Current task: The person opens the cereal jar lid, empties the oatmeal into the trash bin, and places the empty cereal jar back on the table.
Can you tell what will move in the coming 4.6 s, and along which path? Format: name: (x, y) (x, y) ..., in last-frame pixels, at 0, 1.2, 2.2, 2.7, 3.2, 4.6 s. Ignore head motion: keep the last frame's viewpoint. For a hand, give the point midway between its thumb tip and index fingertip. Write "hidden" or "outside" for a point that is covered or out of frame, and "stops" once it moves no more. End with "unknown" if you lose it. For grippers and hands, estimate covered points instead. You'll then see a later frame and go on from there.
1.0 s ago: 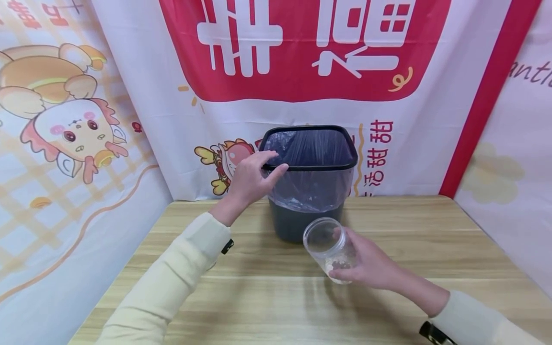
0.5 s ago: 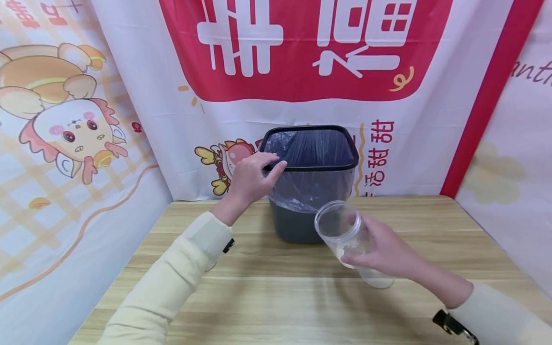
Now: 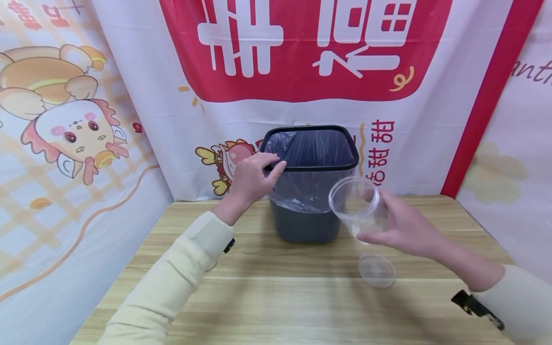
wide clear plastic jar: (360, 209) (366, 125) (342, 118) (338, 119) (332, 125) (321, 142)
right hand: (354, 213) (362, 134) (344, 123) (340, 121) (334, 122) (322, 132)

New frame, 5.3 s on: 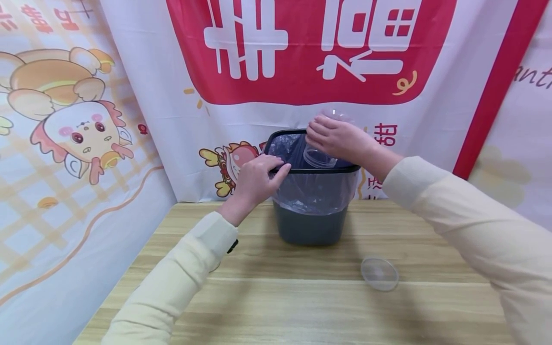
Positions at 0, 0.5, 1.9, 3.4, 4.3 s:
wide clear plastic jar: (325, 140) (325, 139) (325, 134) (324, 126) (325, 124)
right hand: (321, 138) (323, 141) (324, 134) (321, 123) (322, 123)

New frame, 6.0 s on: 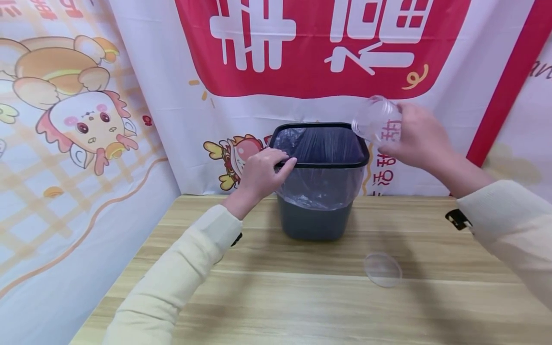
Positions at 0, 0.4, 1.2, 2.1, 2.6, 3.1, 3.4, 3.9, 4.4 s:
wide clear plastic jar: (379, 122) (389, 137) (398, 174) (371, 218) (349, 242) (337, 259) (333, 262) (330, 263) (329, 262)
right hand: (378, 130) (385, 146) (391, 175) (362, 221) (342, 245) (331, 261) (328, 264) (325, 266) (324, 264)

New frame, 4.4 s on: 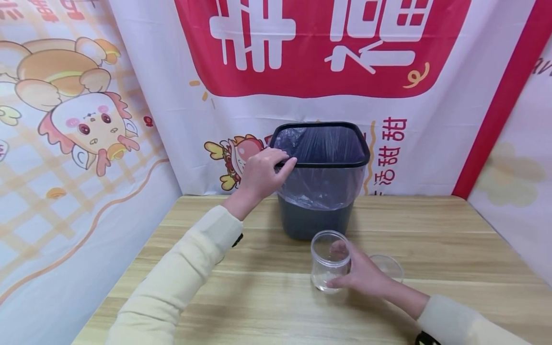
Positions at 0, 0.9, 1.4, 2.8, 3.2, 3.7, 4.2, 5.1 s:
left hand: (289, 158) (288, 159) (285, 152) (205, 188) (194, 208) (198, 227) (205, 235) (218, 242)
right hand: (324, 264) (325, 261) (328, 259) (354, 267) (355, 275) (349, 288) (336, 295) (316, 295)

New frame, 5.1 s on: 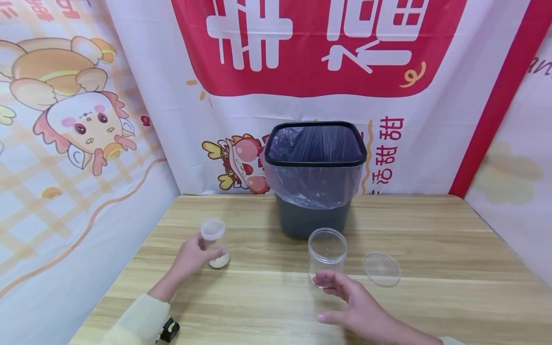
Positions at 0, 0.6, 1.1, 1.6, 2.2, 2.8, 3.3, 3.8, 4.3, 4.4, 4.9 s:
small clear jar with white lid: (216, 243) (246, 252) (273, 263) (298, 276) (308, 281) (309, 283) (304, 299) (304, 281) (307, 282) (307, 283) (301, 289)
left hand: (216, 242) (246, 251) (274, 267) (296, 284) (306, 287) (307, 292) (305, 304) (305, 287) (307, 288) (307, 289) (304, 294)
right hand: (313, 294) (306, 290) (304, 279) (307, 269) (307, 268) (307, 270) (304, 275) (311, 269) (308, 269) stops

